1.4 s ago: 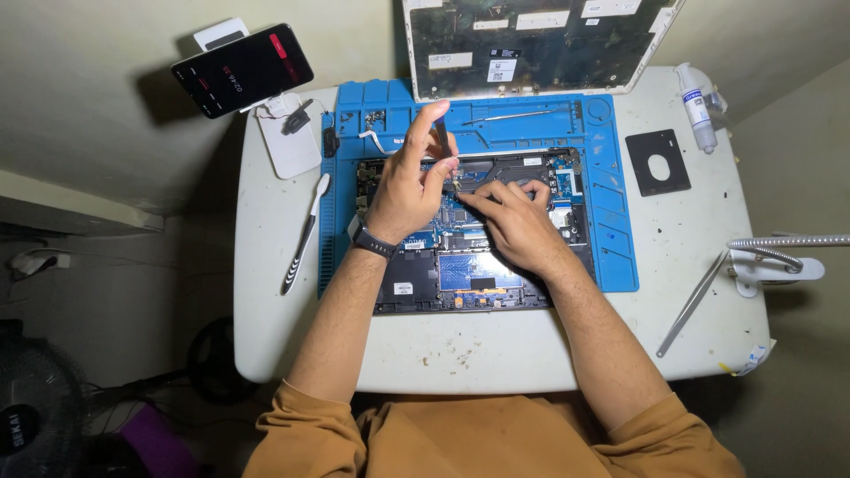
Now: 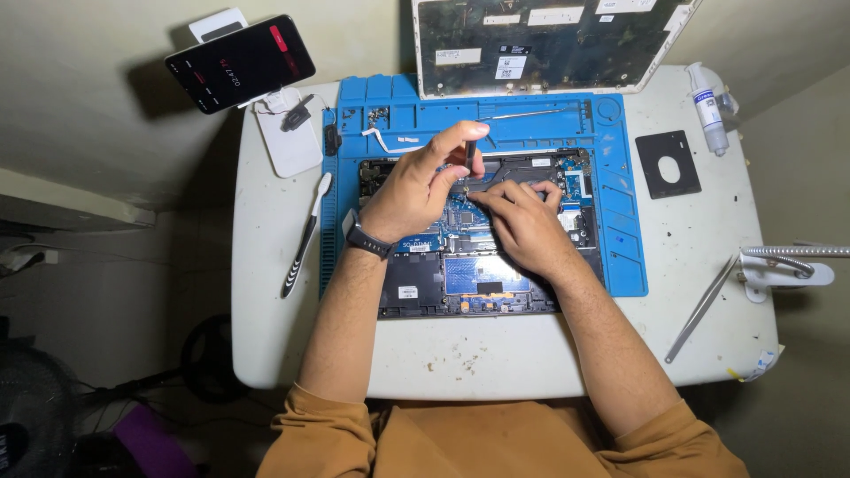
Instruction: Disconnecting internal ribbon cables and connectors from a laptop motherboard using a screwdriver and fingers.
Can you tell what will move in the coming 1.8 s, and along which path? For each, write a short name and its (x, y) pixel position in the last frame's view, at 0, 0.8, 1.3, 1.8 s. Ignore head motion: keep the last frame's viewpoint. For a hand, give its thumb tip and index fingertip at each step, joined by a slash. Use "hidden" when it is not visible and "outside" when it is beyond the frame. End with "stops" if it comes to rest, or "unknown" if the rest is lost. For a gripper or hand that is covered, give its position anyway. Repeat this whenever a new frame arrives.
left hand: (464, 167)/(481, 122) (480, 168)/(489, 119) (475, 165)/(463, 113) (464, 164)/(466, 108)

